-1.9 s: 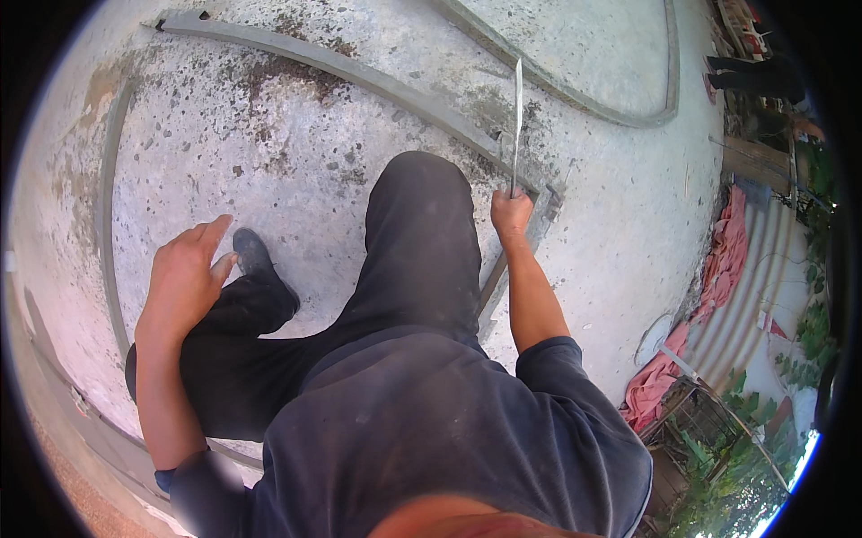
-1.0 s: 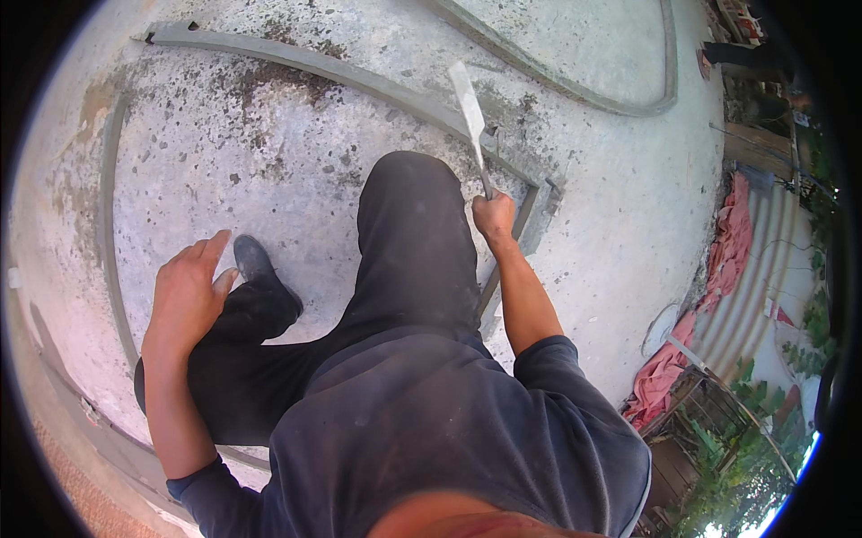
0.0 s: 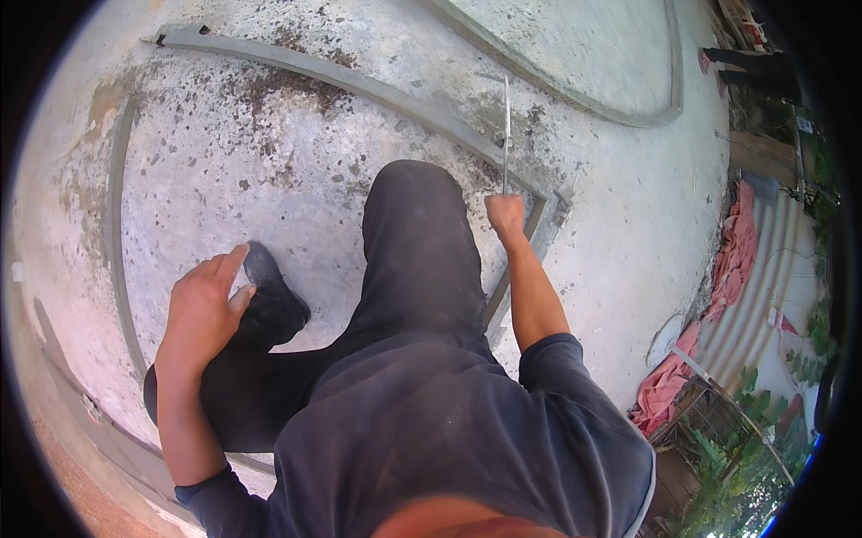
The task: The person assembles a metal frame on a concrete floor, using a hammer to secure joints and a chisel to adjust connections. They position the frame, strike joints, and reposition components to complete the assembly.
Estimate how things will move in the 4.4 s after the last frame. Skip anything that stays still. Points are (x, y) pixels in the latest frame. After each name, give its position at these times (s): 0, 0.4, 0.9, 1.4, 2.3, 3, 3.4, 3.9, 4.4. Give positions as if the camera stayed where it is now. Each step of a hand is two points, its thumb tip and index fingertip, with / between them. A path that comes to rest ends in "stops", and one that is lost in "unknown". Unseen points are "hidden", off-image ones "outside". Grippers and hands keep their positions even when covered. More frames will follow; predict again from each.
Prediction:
cleaver-shaped steel trowel: (508, 132) (537, 154) (511, 162) (505, 171) (493, 144) (518, 166) (518, 169) (542, 179) (539, 172)
left hand: (245, 292)/(242, 249) (241, 295)/(237, 251) (245, 298)/(244, 255) (251, 299)/(250, 252) (249, 297)/(248, 252) (262, 283)/(264, 238) (270, 288)/(271, 243) (268, 281)/(269, 238) (260, 280)/(263, 237)
right hand: (490, 201)/(492, 201) (503, 210)/(504, 218) (493, 228)/(495, 238) (498, 234)/(503, 241) (486, 209)/(489, 220) (496, 218)/(493, 229) (498, 224)/(497, 233) (510, 224)/(506, 233) (506, 220)/(504, 227)

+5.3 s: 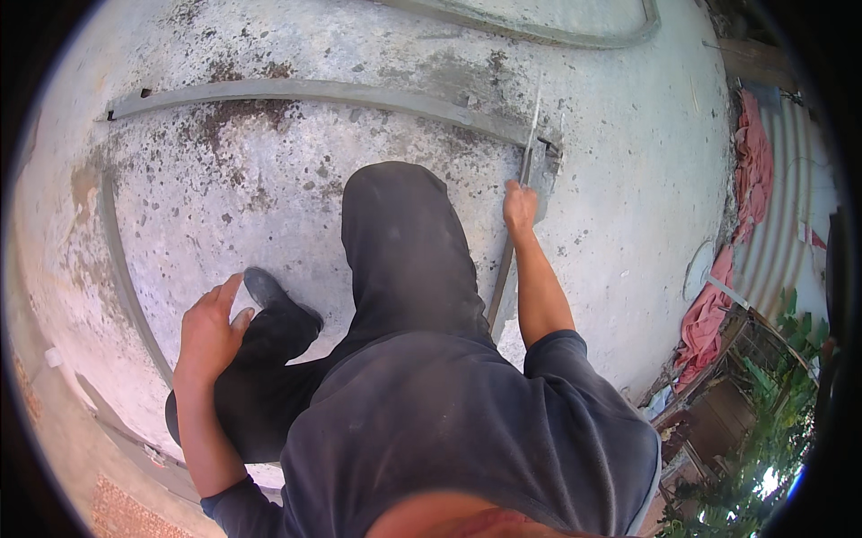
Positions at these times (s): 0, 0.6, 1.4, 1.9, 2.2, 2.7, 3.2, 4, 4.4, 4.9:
cleaver-shaped steel trowel: (533, 128) (502, 127) (510, 125) (517, 132) (508, 125) (523, 139) (505, 124) (504, 121) (454, 63) (225, 150)
left hand: (246, 311)/(237, 273) (246, 309)/(237, 270) (247, 311)/(237, 273) (243, 309)/(233, 272) (243, 310)/(233, 272) (244, 312)/(234, 274) (244, 311)/(234, 273) (255, 305)/(245, 266) (249, 330)/(235, 299) (206, 283)/(198, 283)
right hand: (509, 184)/(509, 193) (503, 195)/(503, 206) (505, 196)/(506, 206) (500, 194)/(502, 203) (495, 192)/(498, 199) (510, 191)/(510, 201) (497, 188)/(501, 193) (508, 192)/(510, 199) (486, 129)/(499, 133) (251, 132)/(254, 120)

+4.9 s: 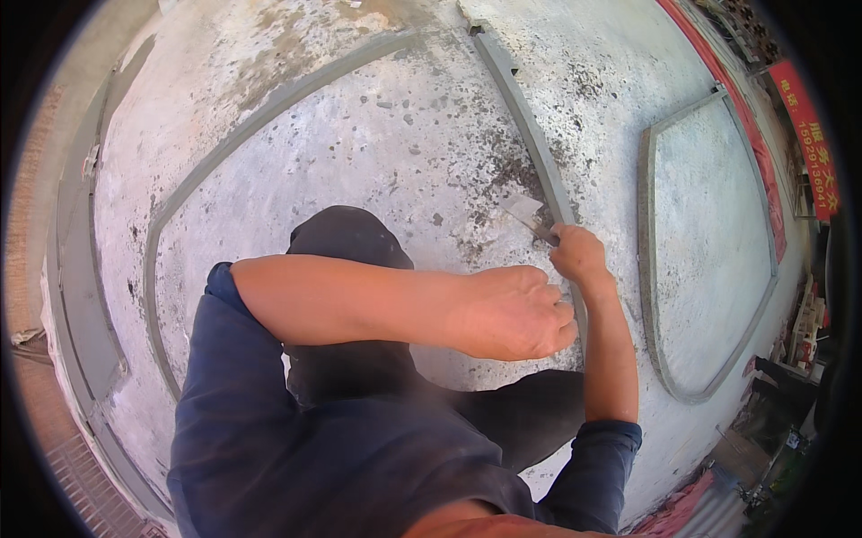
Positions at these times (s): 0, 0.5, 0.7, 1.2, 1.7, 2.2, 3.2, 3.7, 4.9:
cleaver-shaped steel trowel: (531, 218) (527, 206) (517, 191) (530, 69) (531, 50) (533, 46) (557, 64) (555, 59) (544, 47)
arched metal frame: (155, 229) (155, 229) (155, 229) (155, 229) (155, 229) (155, 229) (155, 229) (169, 194) (475, 471)
left hand: (531, 325)/(535, 321) (527, 165)/(528, 163) (517, 148)/(519, 149) (422, 102)/(421, 98) (282, 132)/(279, 129) (223, 67)/(219, 65) (351, 81)/(352, 73) (358, 83)/(354, 75) (379, 93)/(376, 88)
right hand: (560, 246)/(565, 241) (548, 221)/(547, 214) (551, 204)/(549, 203) (565, 76)/(571, 82) (543, 29)/(537, 29) (543, 25)/(541, 25) (588, 58)/(590, 62) (586, 60)/(589, 66) (548, 63)/(548, 68)

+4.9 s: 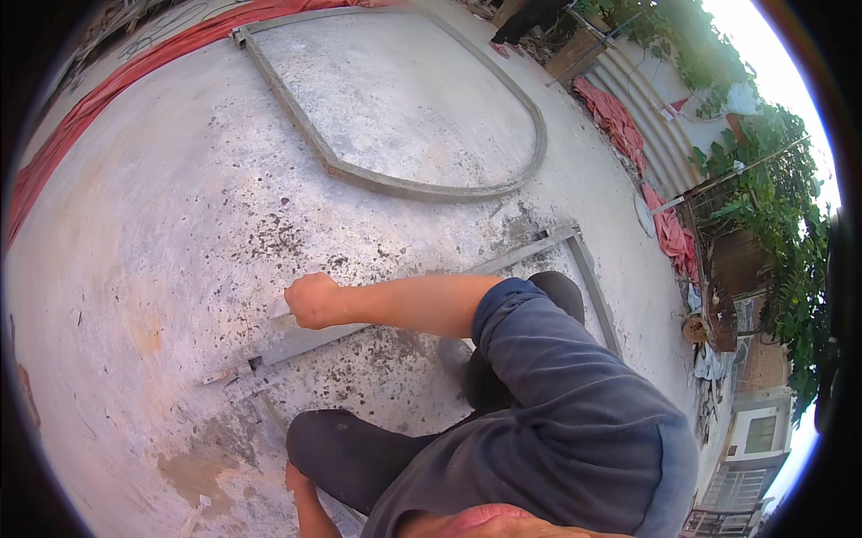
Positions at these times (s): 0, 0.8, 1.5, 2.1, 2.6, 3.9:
cleaver-shaped steel trowel: (280, 312) (385, 289) (277, 299) (254, 290) (253, 288) hidden
arched metal frame: (606, 323) (327, 486) outside stops
left hand: (308, 460)/(298, 462) (310, 455)/(306, 455) (275, 469)/(256, 477) (392, 488)/(388, 488) (394, 522)/(389, 522) (398, 516)/(395, 514)
right hand: (311, 313)/(310, 309) (428, 302)/(421, 292) (256, 278)/(249, 271) (237, 277)/(226, 276) (234, 281)/(223, 280) (241, 304)/(234, 303)

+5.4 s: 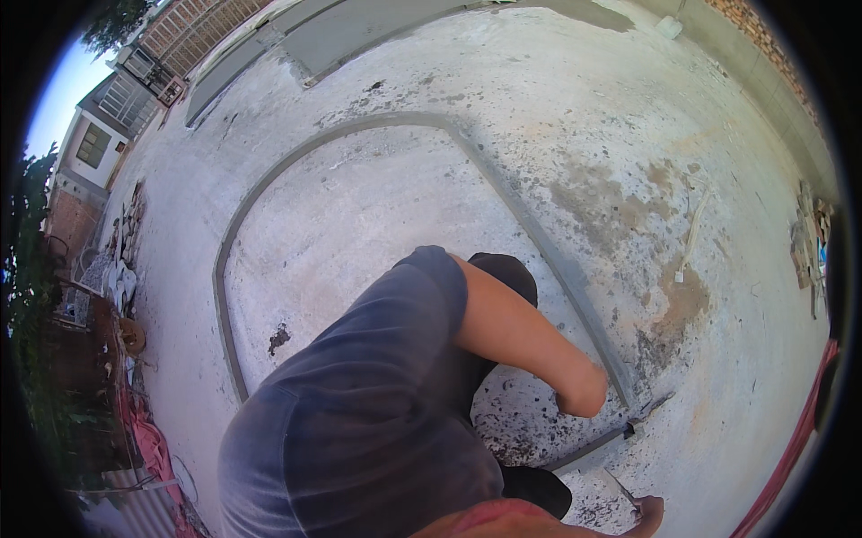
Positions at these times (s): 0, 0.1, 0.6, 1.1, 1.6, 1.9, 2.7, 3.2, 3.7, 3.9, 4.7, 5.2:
cleaver-shaped steel trowel: (621, 488) (621, 489) (594, 494) (603, 499) (569, 500) (552, 491) (567, 491) stops
straight metal bar with end slots: (572, 457) (572, 457) (572, 457) (572, 457) (572, 457) (572, 457) (585, 473) (570, 476) (567, 470) (570, 470) (568, 461) (569, 458)
arched metal frame: (357, 124) (357, 124) (357, 124) (357, 124) (479, 106) (489, 113) (550, 191) (606, 372) (609, 372) (582, 277) (571, 181) (571, 182)
left hand: (564, 399)/(566, 397) (570, 400)/(572, 399) (598, 413)/(601, 416) (604, 428)/(607, 429) (604, 368)/(602, 369) (595, 370)/(598, 369) (593, 363)/(601, 349) (592, 359)/(600, 347) (591, 362)/(600, 350) (590, 364)/(601, 354) (592, 371)/(606, 362) (591, 371)/(606, 362)
right hand: (634, 506)/(637, 507) (631, 505)/(631, 508) (596, 528)/(596, 532) (595, 530)/(594, 535) (541, 521)/(539, 521) (510, 511)/(518, 512) (550, 458)/(556, 475) (537, 466)/(541, 471) (535, 467)/(538, 473) (536, 470)/(539, 477) (531, 464)/(536, 477) (535, 461)/(539, 471)

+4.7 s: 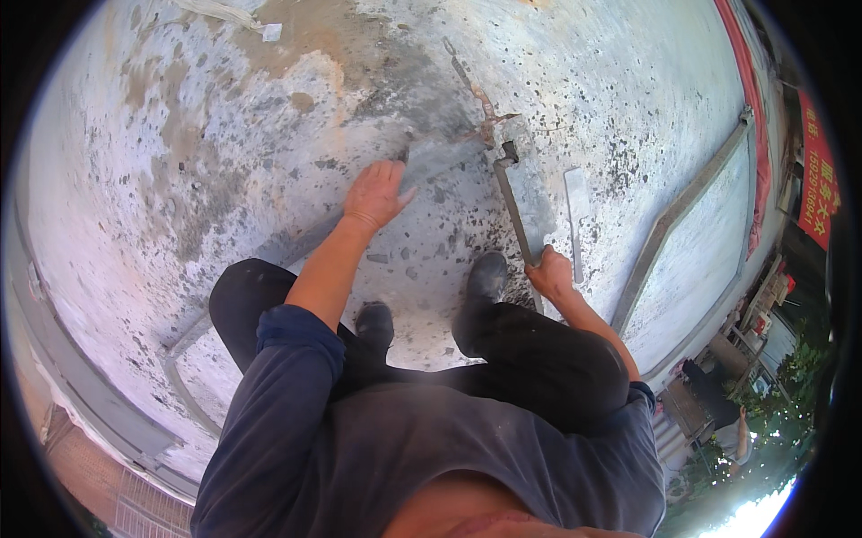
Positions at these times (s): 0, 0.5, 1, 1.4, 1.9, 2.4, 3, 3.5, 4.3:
cleaver-shaped steel trowel: (575, 215) (575, 215) (575, 215) (575, 215) (575, 215) (566, 207) (571, 217) (604, 193) (613, 251)
straight metal bar with end slots: (536, 246) (533, 239) (523, 232) (525, 234) (515, 231) (524, 261) stops
arched metal frame: (170, 356) (169, 351) (173, 347) (173, 348) (188, 354) (198, 361) (277, 246) (240, 297) (165, 365)
left hand: (412, 190)/(401, 167) (411, 191)/(400, 166) (409, 196)/(400, 171) (409, 194)/(398, 169) (403, 191)/(392, 166) (398, 186)/(388, 162) (402, 187)/(390, 163) (348, 185)/(340, 162) (308, 198)/(287, 182)
right hand: (526, 267)/(545, 257) (524, 261)/(538, 252) (519, 254)/(530, 246) (522, 257)/(532, 250) (512, 254)/(520, 245) (572, 268)/(580, 257) (562, 274)/(564, 272) (593, 255)/(584, 273) (525, 219)/(509, 234)

